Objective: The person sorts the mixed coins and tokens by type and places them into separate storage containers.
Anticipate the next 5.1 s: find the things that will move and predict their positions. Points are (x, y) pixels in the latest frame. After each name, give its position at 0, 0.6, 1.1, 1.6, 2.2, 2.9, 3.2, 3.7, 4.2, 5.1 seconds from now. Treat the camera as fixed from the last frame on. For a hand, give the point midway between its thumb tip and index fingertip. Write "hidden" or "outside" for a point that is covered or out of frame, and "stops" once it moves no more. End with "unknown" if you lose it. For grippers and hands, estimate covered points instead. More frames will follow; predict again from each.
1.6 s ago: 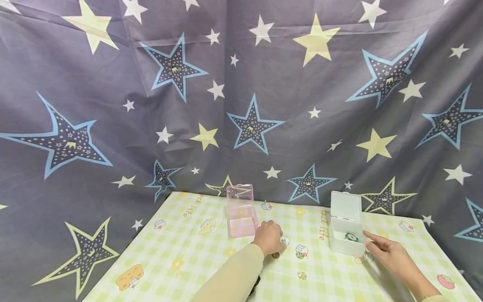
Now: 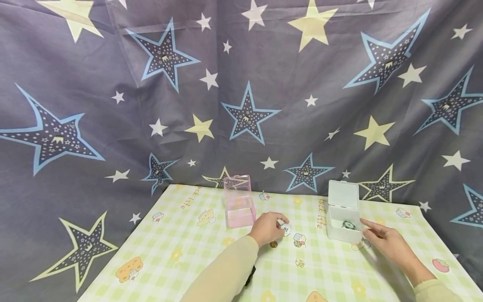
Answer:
white poker chip: (285, 229) (285, 231) (289, 220) (306, 217) (322, 221) (332, 224) (337, 226) hidden hidden hidden
left hand: (279, 227) (277, 227) (281, 218) (298, 216) (312, 219) (322, 221) (325, 222) (298, 224) (260, 224) (249, 236)

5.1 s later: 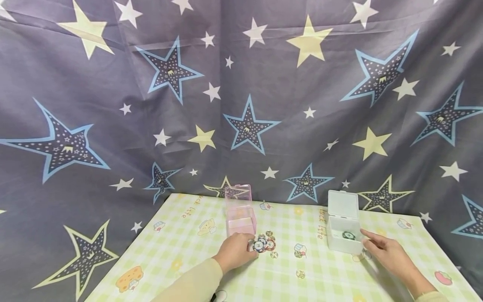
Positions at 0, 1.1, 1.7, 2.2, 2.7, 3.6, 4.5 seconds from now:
dark-rimmed poker chip: (259, 246) (258, 245) (258, 246) (258, 245) (264, 240) (312, 231) (328, 235)
left hand: (250, 245) (253, 246) (252, 247) (252, 247) (260, 241) (305, 232) (322, 235)

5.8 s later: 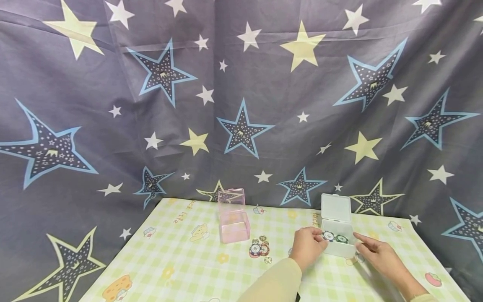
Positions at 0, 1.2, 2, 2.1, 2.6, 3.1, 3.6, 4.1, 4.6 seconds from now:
left hand: (319, 236) (301, 231) (270, 232) (264, 234) (251, 248) stops

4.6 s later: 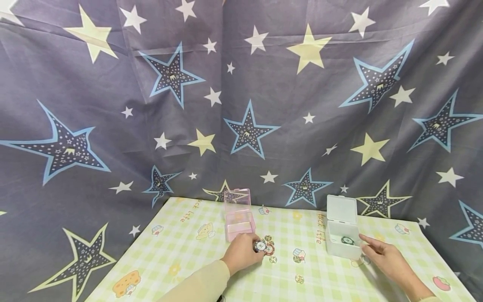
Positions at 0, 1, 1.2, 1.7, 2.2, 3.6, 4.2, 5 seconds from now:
dark-rimmed poker chip: (260, 246) (273, 217) (278, 216) (298, 218) (311, 221) (326, 238) (339, 239) hidden
left hand: (255, 248) (269, 218) (274, 216) (293, 219) (306, 222) (320, 237) (321, 234) (301, 228)

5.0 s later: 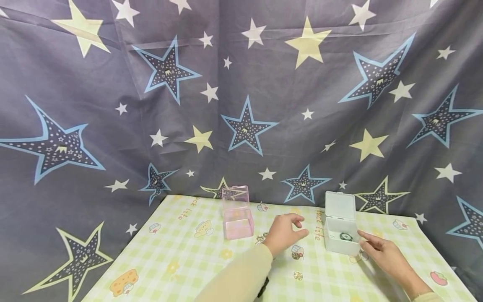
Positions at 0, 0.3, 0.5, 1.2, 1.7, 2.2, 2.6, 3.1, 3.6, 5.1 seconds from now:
left hand: (299, 225) (278, 228) (264, 235) (253, 247) stops

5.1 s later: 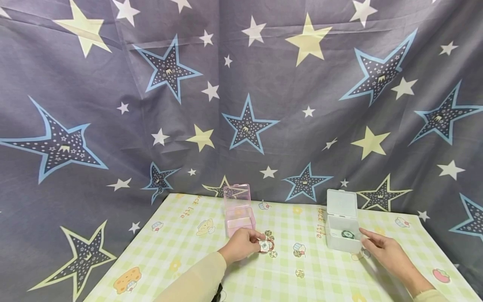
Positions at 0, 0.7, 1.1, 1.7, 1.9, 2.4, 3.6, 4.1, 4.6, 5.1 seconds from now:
white poker chip: (264, 246) (264, 248) (264, 246) (274, 237) (281, 234) (309, 228) (326, 230) (329, 231) (333, 233) hidden
left hand: (256, 244) (257, 246) (256, 243) (265, 234) (273, 230) (299, 225) (317, 227) (318, 227) (323, 229) (324, 230)

